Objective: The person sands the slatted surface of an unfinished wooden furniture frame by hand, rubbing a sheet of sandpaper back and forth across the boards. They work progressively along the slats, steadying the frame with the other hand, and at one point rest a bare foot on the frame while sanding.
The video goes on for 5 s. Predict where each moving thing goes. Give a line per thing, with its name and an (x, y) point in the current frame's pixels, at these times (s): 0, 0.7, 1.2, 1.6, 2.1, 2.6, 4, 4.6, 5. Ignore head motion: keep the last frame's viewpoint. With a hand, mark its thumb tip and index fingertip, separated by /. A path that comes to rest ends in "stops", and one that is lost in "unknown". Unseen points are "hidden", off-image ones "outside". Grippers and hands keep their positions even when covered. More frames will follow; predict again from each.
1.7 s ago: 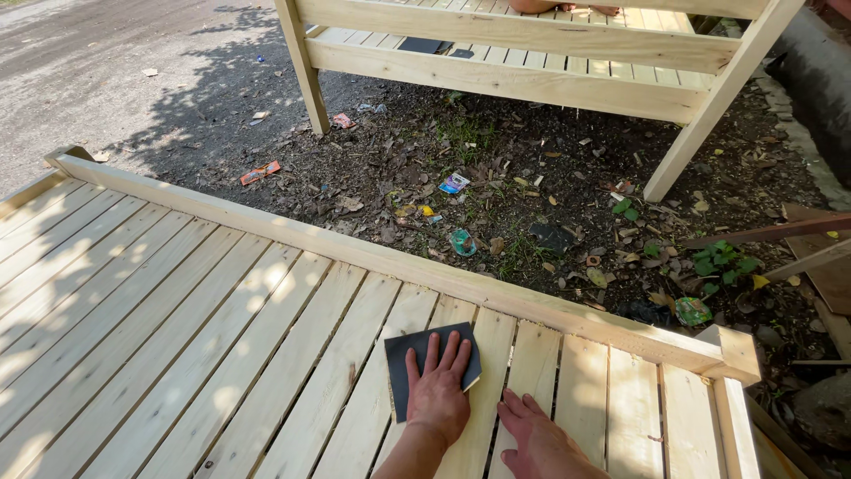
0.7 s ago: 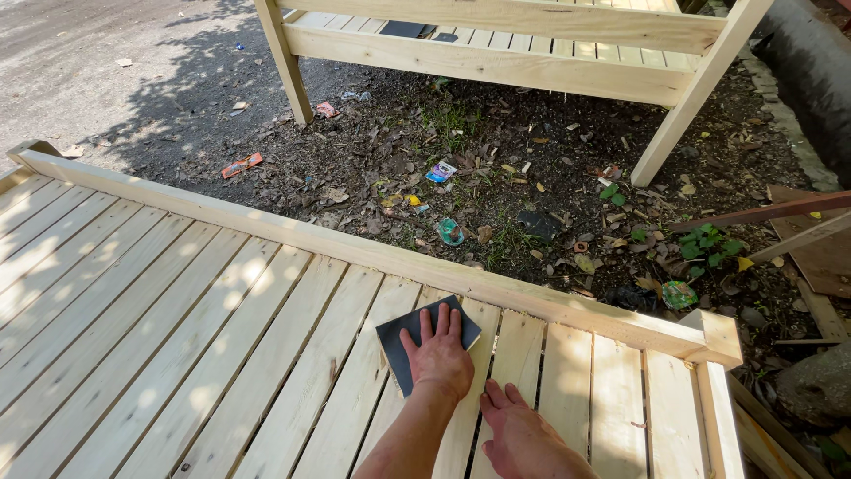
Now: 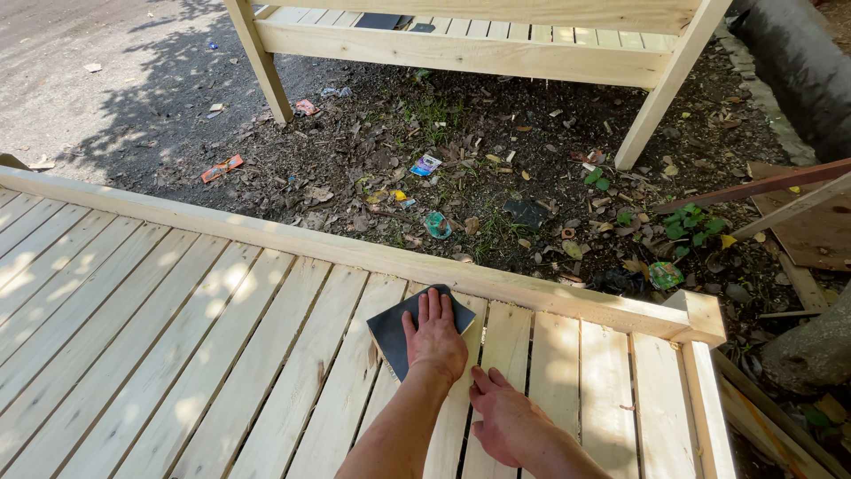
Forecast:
dark gray sandpaper sheet: (418, 330) (403, 351) (383, 418) (401, 354) (408, 338) (399, 374) (383, 417) (372, 468) (391, 399)
left hand: (446, 336)/(441, 294) (439, 362)/(438, 319) (427, 434)/(419, 387) (436, 340)/(439, 331) (438, 313)/(442, 306) (426, 346)/(428, 339) (420, 397)/(422, 384) (402, 466)/(404, 450) (423, 391)/(424, 378)
right hand: (478, 430)/(474, 387) (475, 429)/(472, 388) (474, 429)/(473, 388) (478, 418)/(474, 386) (478, 420)/(475, 390) (480, 426)/(473, 392) (495, 427)/(477, 393) stops

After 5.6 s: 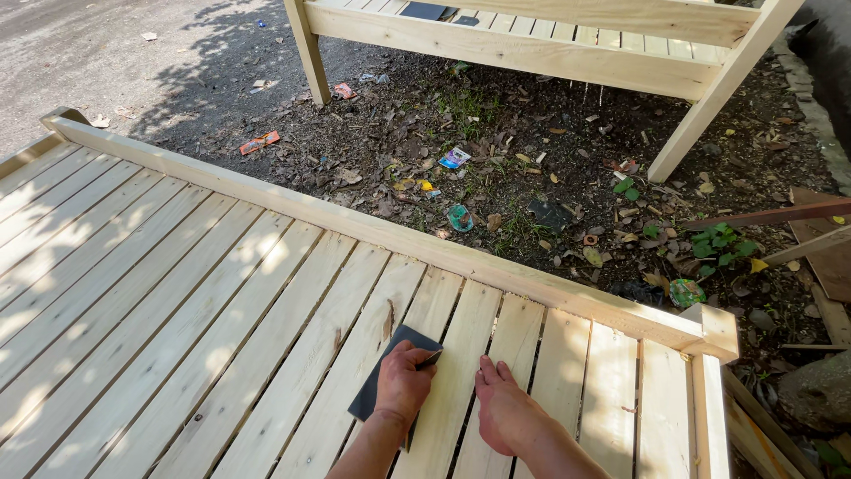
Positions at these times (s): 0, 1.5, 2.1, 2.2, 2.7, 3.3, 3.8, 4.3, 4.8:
dark gray sandpaper sheet: (395, 381) (407, 367) (419, 337) (427, 314) (394, 388) (429, 321) (433, 319) (425, 319) (432, 311)
left hand: (430, 372)/(429, 359) (439, 342)/(437, 334) (449, 314)/(453, 305) (455, 301)/(459, 294) (429, 360)/(430, 354) (445, 293)/(445, 286) (450, 291)/(451, 283) (452, 306)/(457, 300) (461, 296)/(466, 291)
right hand: (501, 417)/(485, 374) (470, 405)/(473, 358) (471, 408)/(472, 360) (472, 409)/(472, 359) (470, 403)/(471, 357) (479, 408)/(470, 363) (475, 404)/(471, 356) (474, 405)/(471, 361) (482, 404)/(471, 361)

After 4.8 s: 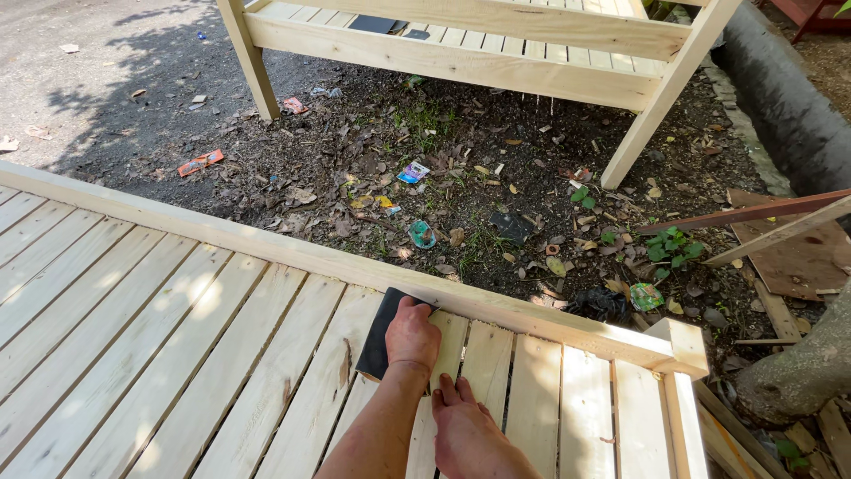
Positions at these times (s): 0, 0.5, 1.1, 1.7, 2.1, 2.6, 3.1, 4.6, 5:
dark gray sandpaper sheet: (395, 339) (361, 418) (314, 476) (340, 356) (299, 446) (350, 336) (353, 327) outside (301, 447)
left hand: (426, 321)/(430, 315) (402, 394)/(406, 386) (352, 477)/(354, 452) (374, 336)/(380, 327) (344, 423)/(350, 414) (382, 322)/(390, 312) (384, 312)/(392, 305) outside/(324, 476) (345, 419)/(350, 405)
right hand: (453, 440)/(440, 391) (445, 442)/(443, 392) (451, 434)/(445, 387) (462, 445)/(449, 387) (420, 440)/(437, 377) (426, 450)/(414, 381) (428, 444)/(415, 383) (440, 472)/(412, 412) outside/(410, 423)

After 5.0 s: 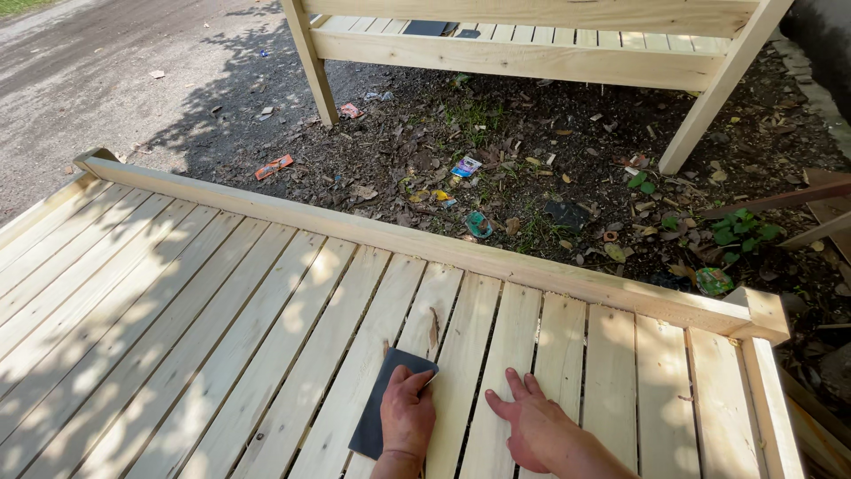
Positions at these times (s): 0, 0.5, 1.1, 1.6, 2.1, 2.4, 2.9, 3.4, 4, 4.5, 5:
dark gray sandpaper sheet: (392, 407) (325, 441) (326, 438) (384, 318) (366, 355) (386, 309) (391, 297) (350, 391) (368, 365) (321, 467) (357, 381)
left hand: (429, 385)/(432, 373) (367, 422)/(370, 409) (371, 417)/(375, 404) (415, 300)/(418, 292) (401, 333)/(404, 326) (416, 291)/(420, 283) (420, 283)/(424, 274) (389, 378)/(391, 367) (399, 349)/(406, 339) (355, 454)/(357, 440) (395, 364)/(398, 354)
right hand: (524, 439)/(489, 388) (483, 438)/(479, 386) (484, 411)/(477, 365) (478, 407)/(462, 357) (479, 408)/(461, 357) (484, 414)/(458, 364) (484, 420)/(459, 365) (491, 408)/(467, 361) (489, 430)/(466, 375) stops

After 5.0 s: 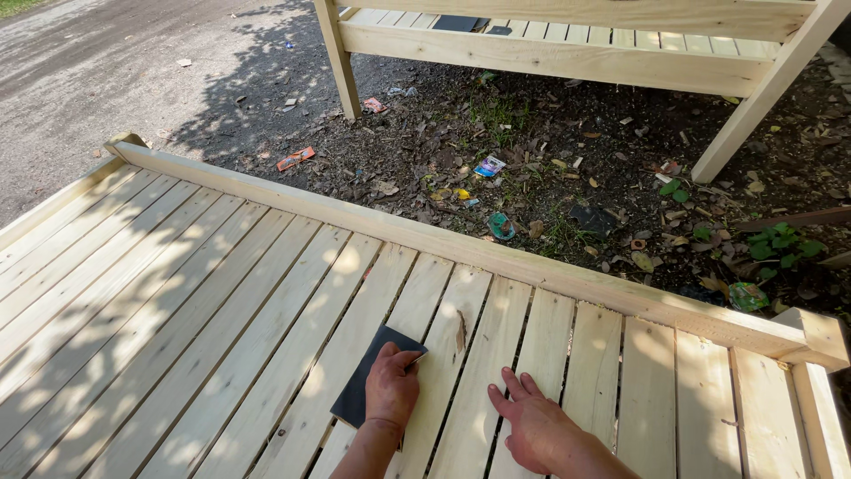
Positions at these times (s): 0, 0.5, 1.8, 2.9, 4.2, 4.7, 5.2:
dark gray sandpaper sheet: (376, 382) (352, 427) (289, 448) (371, 319) (344, 362) (388, 283) (360, 334)
left hand: (416, 367)/(419, 356) (393, 413)/(394, 402) (335, 432)/(340, 415) (398, 310)/(405, 302) (377, 347)/(383, 337) (415, 270)/(421, 264) (392, 321)/(398, 310)
right hand: (517, 439)/(493, 385) (519, 440)/(495, 386) (481, 427)/(478, 371) (470, 411)/(461, 359) (461, 409)/(455, 356) (460, 409)/(447, 348) (459, 406)/(448, 344)

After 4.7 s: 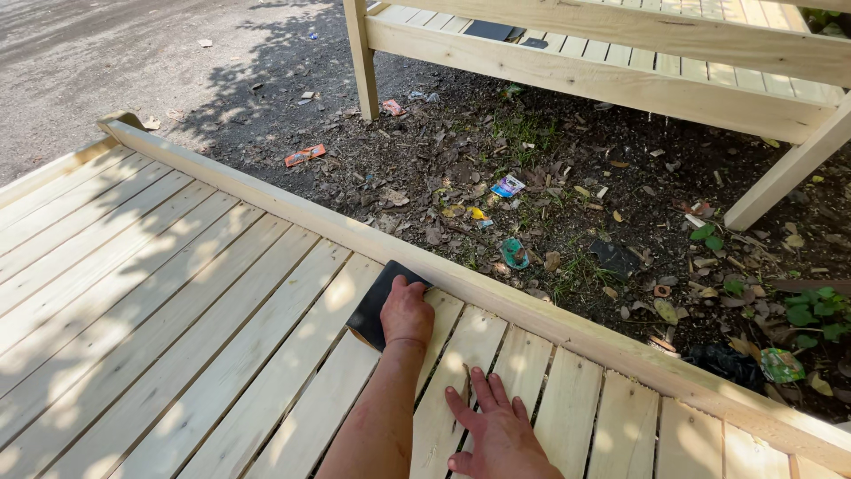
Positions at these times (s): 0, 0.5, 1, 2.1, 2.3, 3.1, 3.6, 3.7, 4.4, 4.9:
dark gray sandpaper sheet: (388, 307) (350, 364) (352, 357) (338, 379) (376, 324) (379, 315) outside outside outside outside
left hand: (420, 296)/(427, 290) (389, 353)/(396, 341) (391, 348)/(399, 334) (377, 371)/(386, 358) (409, 317)/(415, 309) (412, 310)/(422, 296) (307, 467)/(314, 450) outside/(312, 462) outside outside/(314, 466)
right hand: (456, 473)/(448, 394) (456, 468)/(449, 389) (454, 468)/(446, 391) (456, 468)/(447, 390) (459, 471)/(449, 392) (464, 470)/(448, 393) outside/(461, 428) outside/(458, 439) outside outside

